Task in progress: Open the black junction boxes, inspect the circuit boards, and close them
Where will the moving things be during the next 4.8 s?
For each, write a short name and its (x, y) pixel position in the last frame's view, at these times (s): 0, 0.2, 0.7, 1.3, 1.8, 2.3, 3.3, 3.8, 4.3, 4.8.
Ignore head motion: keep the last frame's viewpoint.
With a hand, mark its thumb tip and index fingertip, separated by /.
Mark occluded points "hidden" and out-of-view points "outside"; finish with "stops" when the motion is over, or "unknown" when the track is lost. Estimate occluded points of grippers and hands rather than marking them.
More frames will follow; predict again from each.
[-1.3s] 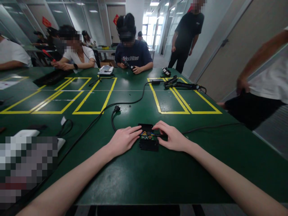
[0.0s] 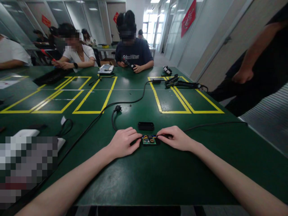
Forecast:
black junction box base: (151, 143) (151, 142) (150, 141) (151, 140) (148, 139) (146, 138) (146, 139) (146, 139) (145, 139) (147, 137)
black junction box lid: (146, 126) (146, 126) (146, 126) (146, 126) (146, 126) (145, 126) (145, 128) (145, 132) (145, 134) (147, 132)
left hand: (140, 139)/(142, 138) (140, 138)/(143, 136) (140, 139)/(144, 137) (141, 139)/(144, 137) (138, 138)/(138, 139) (137, 133)/(136, 134) (137, 132)/(136, 132) (138, 134)/(137, 133) (138, 143)/(142, 131) (141, 137)/(142, 130)
right hand: (157, 137)/(156, 140) (159, 135)/(157, 137) (159, 136)/(158, 137) (158, 137)/(161, 139) (156, 140)/(157, 139) (155, 134)/(152, 131) (152, 132)/(150, 128) (156, 137)/(154, 136) (153, 140)/(153, 138) (151, 139)/(145, 130)

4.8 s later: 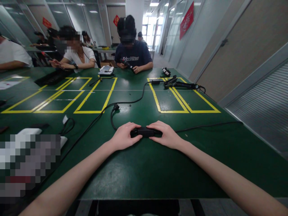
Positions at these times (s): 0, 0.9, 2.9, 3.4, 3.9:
black junction box base: (146, 135) (147, 138) (201, 104) (201, 108) (202, 111)
black junction box lid: (146, 131) (147, 135) (200, 101) (200, 105) (200, 108)
left hand: (140, 136)/(141, 129) (146, 139)/(145, 133) (142, 142)/(146, 137) unknown
right hand: (150, 138)/(145, 129) (148, 141)/(144, 133) (197, 103)/(200, 102) unknown

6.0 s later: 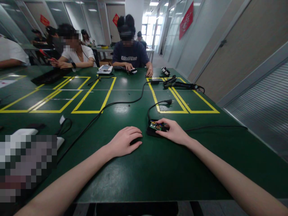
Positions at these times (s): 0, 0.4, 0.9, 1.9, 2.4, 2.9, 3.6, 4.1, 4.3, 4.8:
black junction box base: (153, 132) (148, 154) (151, 154) (146, 149) (146, 149) (146, 149) (146, 149) (146, 143) stops
black junction box lid: (151, 128) (142, 137) (144, 131) (144, 127) stops
green circuit board with black power cord: (156, 126) (146, 146) (147, 142) (144, 138) (144, 136) (144, 135) (148, 145) (146, 140) stops
left hand: (141, 143)/(143, 139) (146, 156)/(140, 145) (145, 154)/(146, 136) (138, 137)/(140, 134) (136, 135)/(137, 135) (135, 134)/(136, 134) (136, 145)/(138, 145) (135, 140)/(136, 140) (135, 140)/(136, 139) (136, 141)/(136, 142)
right hand: (157, 131)/(156, 125) (148, 150)/(142, 144) (150, 146)/(143, 140) (151, 142)/(144, 134) (155, 136)/(154, 136) (154, 134)/(153, 134) (156, 139)/(158, 144) (154, 136)/(155, 141) stops

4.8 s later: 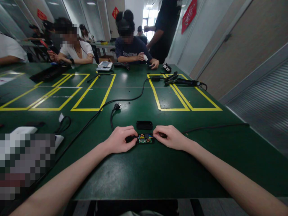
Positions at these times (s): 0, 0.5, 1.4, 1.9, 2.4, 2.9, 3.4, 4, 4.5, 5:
black junction box base: (146, 142) (146, 141) (146, 141) (146, 142) (144, 142) (145, 140) (146, 140) (177, 106) (203, 106) (203, 112)
black junction box lid: (144, 125) (144, 125) (146, 129) (145, 131) (145, 138) (146, 136) (146, 137) (177, 103) (203, 102) (206, 108)
green circuit board with black power cord: (145, 139) (145, 139) (145, 139) (145, 140) hidden hidden hidden hidden hidden (202, 109)
left hand: (136, 138)/(136, 140) (136, 137)/(135, 140) (136, 138)/(139, 132) (136, 137)/(139, 131) (138, 144)/(140, 139) (142, 141)/(143, 133) (144, 141)/(144, 133) (138, 133)/(144, 120) (137, 132)/(143, 122) (138, 134)/(142, 130)
right hand: (154, 136)/(155, 139) (152, 136)/(156, 136) (151, 134)/(150, 126) (152, 135)/(152, 132) (151, 144)/(151, 141) (149, 142)/(144, 135) (148, 145)/(144, 135) (179, 111)/(184, 109) (198, 108)/(205, 103) (210, 106)/(208, 110)

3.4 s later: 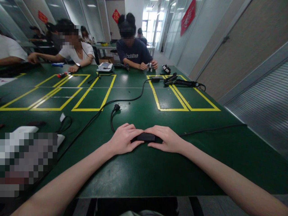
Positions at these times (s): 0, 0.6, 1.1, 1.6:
black junction box base: (146, 140) (176, 106) (202, 106) (202, 112)
black junction box lid: (146, 136) (176, 103) (202, 103) (205, 109)
left hand: (144, 140)/(144, 133) (138, 132)/(144, 120) (137, 132)/(143, 122) (138, 134)/(142, 130)
right hand: (148, 145)/(144, 135) (179, 111)/(184, 109) (197, 108)/(204, 104) (208, 107)/(207, 111)

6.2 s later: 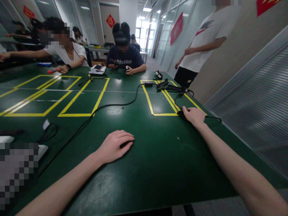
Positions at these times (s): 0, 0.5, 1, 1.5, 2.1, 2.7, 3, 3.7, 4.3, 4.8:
black junction box base: (181, 115) (160, 129) (117, 160) (116, 158) (132, 152) (132, 151) (132, 151) (132, 151) (133, 152) (131, 146)
green circuit board with black power cord: hidden hidden (129, 137) (132, 135) (129, 139) (132, 136) (132, 148) (133, 148) (132, 148) (132, 143)
left hand: (132, 143)/(135, 142) (126, 140)/(130, 131) (120, 150)/(129, 126) (116, 154)/(129, 133) (134, 145)/(130, 133) (122, 137)/(122, 138) (124, 151)/(123, 150) (124, 148)/(123, 150) (126, 149)/(124, 144) (123, 143)/(129, 129)
right hand: (183, 107)/(185, 114) (124, 130)/(126, 134) (130, 132)/(127, 134) (144, 135)/(145, 137) (142, 136)/(141, 137) (146, 135)/(144, 135) (146, 146)/(146, 145) (141, 143)/(144, 149) (141, 144)/(144, 149) (139, 135)/(137, 123)

